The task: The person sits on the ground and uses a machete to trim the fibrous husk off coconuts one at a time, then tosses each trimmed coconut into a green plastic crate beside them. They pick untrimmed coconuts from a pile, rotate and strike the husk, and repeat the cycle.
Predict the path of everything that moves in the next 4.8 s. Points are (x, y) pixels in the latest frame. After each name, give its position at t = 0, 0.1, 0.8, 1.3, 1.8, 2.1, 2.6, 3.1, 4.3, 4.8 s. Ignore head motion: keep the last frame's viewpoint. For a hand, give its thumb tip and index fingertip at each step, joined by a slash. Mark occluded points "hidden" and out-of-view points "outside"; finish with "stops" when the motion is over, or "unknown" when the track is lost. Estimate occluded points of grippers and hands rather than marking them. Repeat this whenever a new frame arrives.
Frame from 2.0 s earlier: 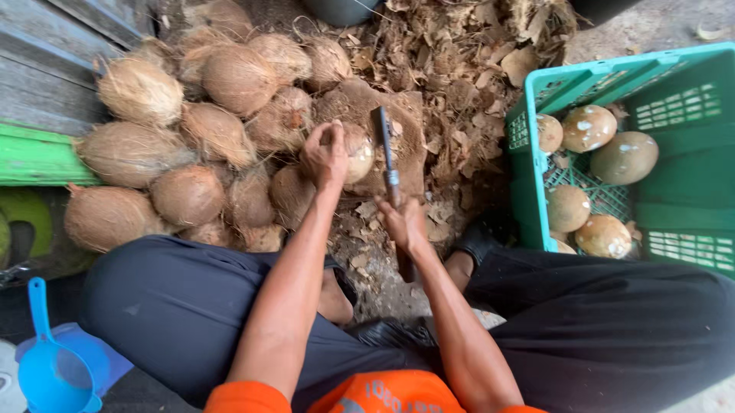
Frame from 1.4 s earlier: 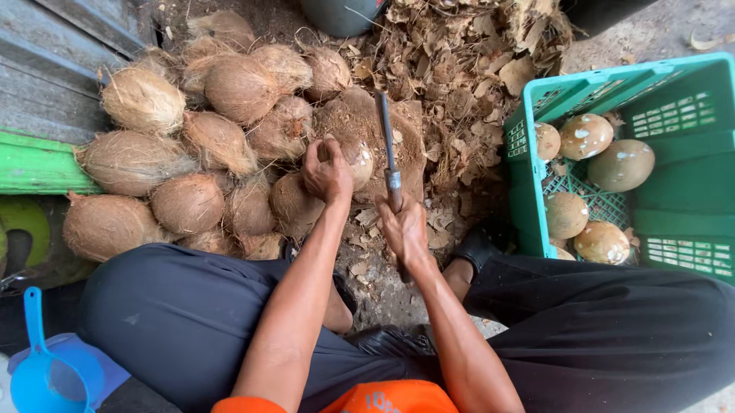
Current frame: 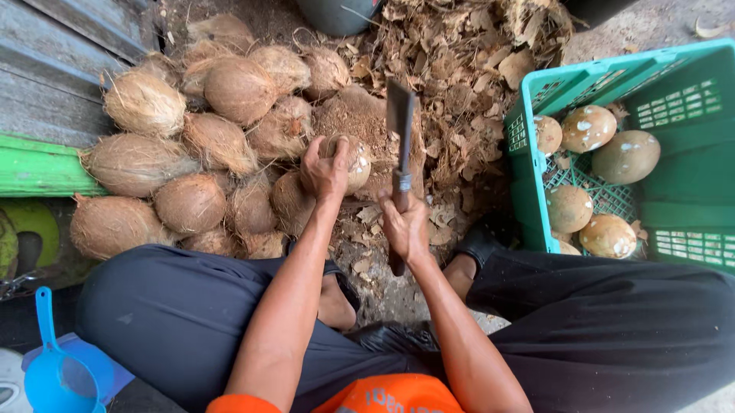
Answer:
machete with wooden handle: (402, 181) (384, 199) (424, 167) (393, 188) (399, 182) (387, 188) (414, 177) (416, 171) (396, 183) (392, 187)
left hand: (344, 137)/(324, 135) (345, 137)/(319, 141) (346, 123)/(342, 140) (347, 118)/(345, 134) (340, 119)/(342, 139) (340, 119)/(341, 129) (345, 119)/(343, 127) (337, 121)/(342, 141) (341, 129)/(348, 143) (342, 131)/(344, 138)
right hand: (381, 197)/(387, 211) (371, 208)/(379, 222) (399, 185)/(404, 198) (382, 194)/(391, 210) (381, 199)/(385, 211) (380, 199)/(387, 213) (394, 189)/(400, 205) (384, 193)/(391, 212) (379, 209)/(387, 221) (380, 211)/(387, 221)

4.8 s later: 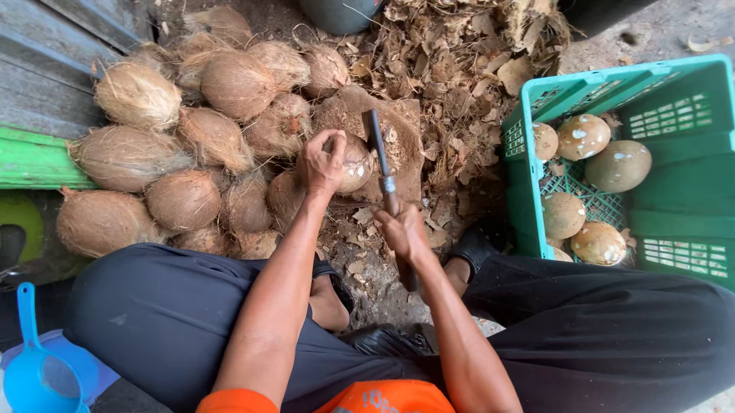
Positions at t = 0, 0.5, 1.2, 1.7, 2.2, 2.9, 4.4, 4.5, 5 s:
machete with wooden handle: (388, 188) (387, 201) (396, 188) (411, 186) (402, 190) (396, 188) (399, 188) (400, 192) (398, 186)
left hand: (340, 130)/(341, 137) (343, 129)/(343, 134) (355, 124)/(351, 132) (352, 124)/(349, 135) (341, 125)/(339, 133) (345, 132)/(333, 134) (348, 122)/(346, 143) (347, 122)/(346, 141) (341, 128)/(338, 134)
right hand: (376, 212)/(382, 222) (374, 211)/(376, 221) (382, 203)/(384, 213) (394, 198)/(396, 213) (384, 206)/(385, 216) (381, 207)/(381, 211) (389, 204)/(394, 217) (381, 201)/(389, 205) (381, 206)/(387, 218)

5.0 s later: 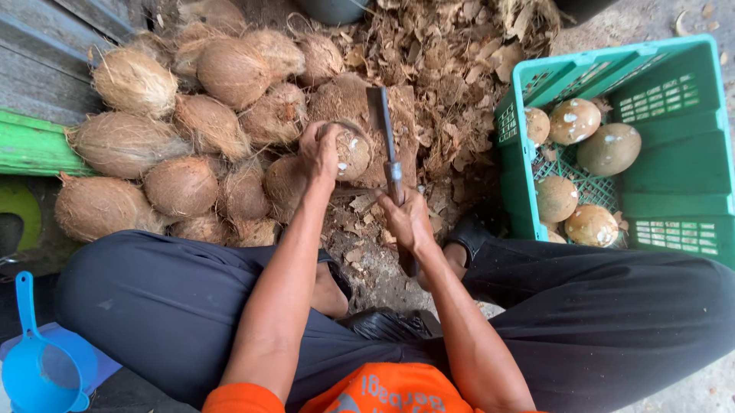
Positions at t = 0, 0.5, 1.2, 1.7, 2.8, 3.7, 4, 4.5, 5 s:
machete with wooden handle: (394, 176) (388, 183) (391, 185) (381, 197) (405, 173) (391, 180) (384, 185) (396, 180) (397, 181)
left hand: (336, 119)/(333, 126) (334, 120)/(332, 135) (338, 111)/(327, 122) (318, 121)/(322, 130) (329, 106)/(335, 118) (344, 106)/(351, 116) (348, 107)/(345, 131) (353, 108)/(346, 131) (352, 112)/(348, 132)
right hand: (377, 195)/(383, 207) (381, 199)/(383, 206) (377, 204)/(381, 208) (367, 215)/(372, 223) (389, 186)/(397, 196) (382, 191)/(387, 205) (379, 193)/(383, 200) (384, 195)/(389, 207) (387, 193)/(391, 206)

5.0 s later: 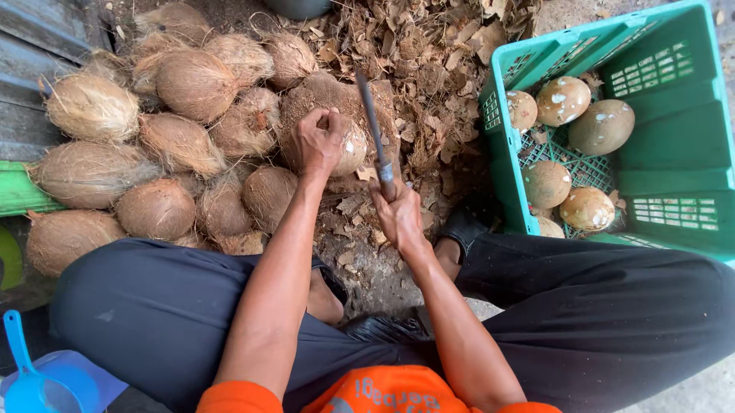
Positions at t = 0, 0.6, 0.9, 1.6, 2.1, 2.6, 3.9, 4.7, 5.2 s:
machete with wooden handle: (386, 176) (376, 185) (365, 186) (387, 171) (379, 177) (397, 167) (390, 183) (376, 184) (384, 188)
partly shelled coconut with white spots: (341, 146) (332, 148) (308, 158) (332, 150) (335, 153) (343, 148) (340, 152) (328, 153) (329, 154)
left hand: (333, 109)/(331, 130) (320, 111)/(323, 124) (302, 121)/(298, 137) (316, 121)/(324, 125) (321, 124)/(326, 126) (332, 120)/(337, 127) (336, 122)/(332, 121) (319, 117)/(314, 130) (315, 129)/(318, 141)
right hand: (378, 190)/(382, 202) (366, 200)/(373, 208) (354, 207)/(360, 216) (373, 189)/(383, 205) (370, 199)/(383, 215) (380, 187)/(385, 200) (380, 197)/(391, 202) (364, 202)/(382, 217) (374, 208)/(381, 219)

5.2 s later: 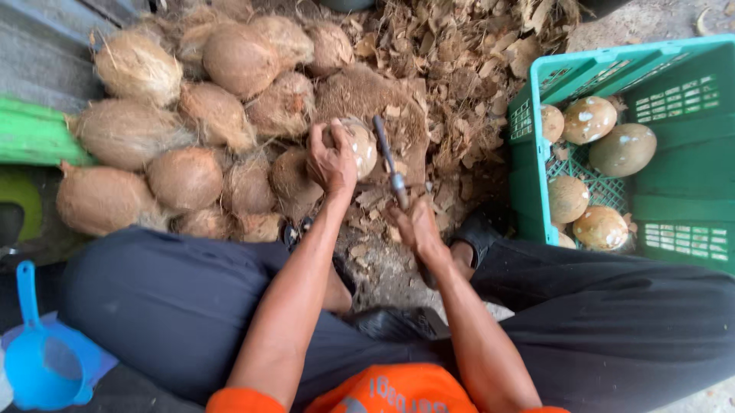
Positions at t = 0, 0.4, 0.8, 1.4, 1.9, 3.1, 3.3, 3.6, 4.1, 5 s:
machete with wooden handle: (399, 187) (403, 180) (408, 172) (413, 170) (411, 165) (390, 178) (388, 177) (411, 159) (407, 164) (427, 162)
left hand: (340, 121)/(340, 134) (343, 127)/(343, 134) (348, 123)/(347, 129) (340, 124)/(340, 131) (329, 112)/(332, 125) (337, 115)/(333, 120) (331, 117)/(336, 123) (331, 119)/(337, 121) (332, 116)/(325, 120) (363, 149)/(332, 120)
right hand: (387, 206)/(393, 218) (393, 196)/(397, 213) (395, 197)/(399, 203) (395, 190)/(400, 202) (389, 187)/(396, 202) (375, 199)/(385, 214) (375, 200)/(381, 213) (384, 183)/(392, 197) (384, 186)/(390, 199) (412, 180)/(418, 187)

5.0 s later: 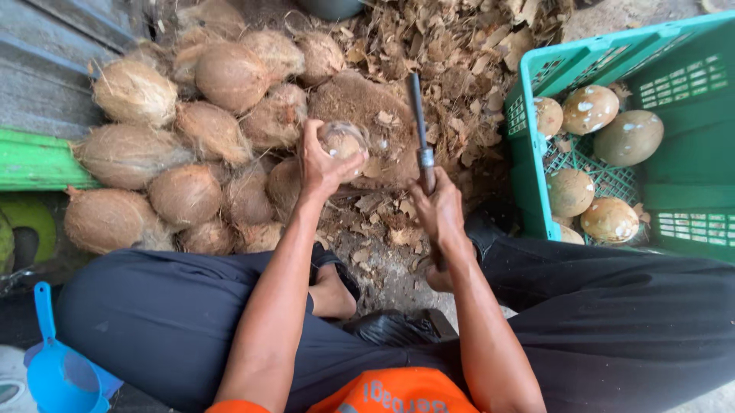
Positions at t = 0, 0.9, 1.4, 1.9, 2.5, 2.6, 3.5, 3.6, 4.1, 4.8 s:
machete with wooden handle: (426, 163) (417, 160) (429, 154) (402, 174) (415, 159) (418, 162) (415, 161) (420, 160) (410, 165) (404, 173)
partly shelled coconut with white spots: (341, 149) (362, 141) (358, 143) (357, 146) (356, 145) (357, 142) (352, 146) (343, 148) (345, 147) (356, 142)
left hand: (362, 154)/(330, 127) (350, 103)/(359, 119) (350, 110)/(355, 121) (349, 107)/(353, 122) (348, 110)/(349, 124) (345, 108)/(354, 121) (338, 113)/(344, 122) (325, 116)/(332, 130) (355, 132)/(336, 119) (349, 110)/(353, 119)
right hand: (412, 182)/(420, 189) (394, 177)/(404, 194) (401, 175)/(405, 191) (394, 183)/(397, 193) (389, 175)/(392, 189) (389, 178)/(393, 187) (397, 183)/(404, 198) (398, 180)/(406, 196) (389, 185)/(395, 198) (389, 189)/(400, 204)

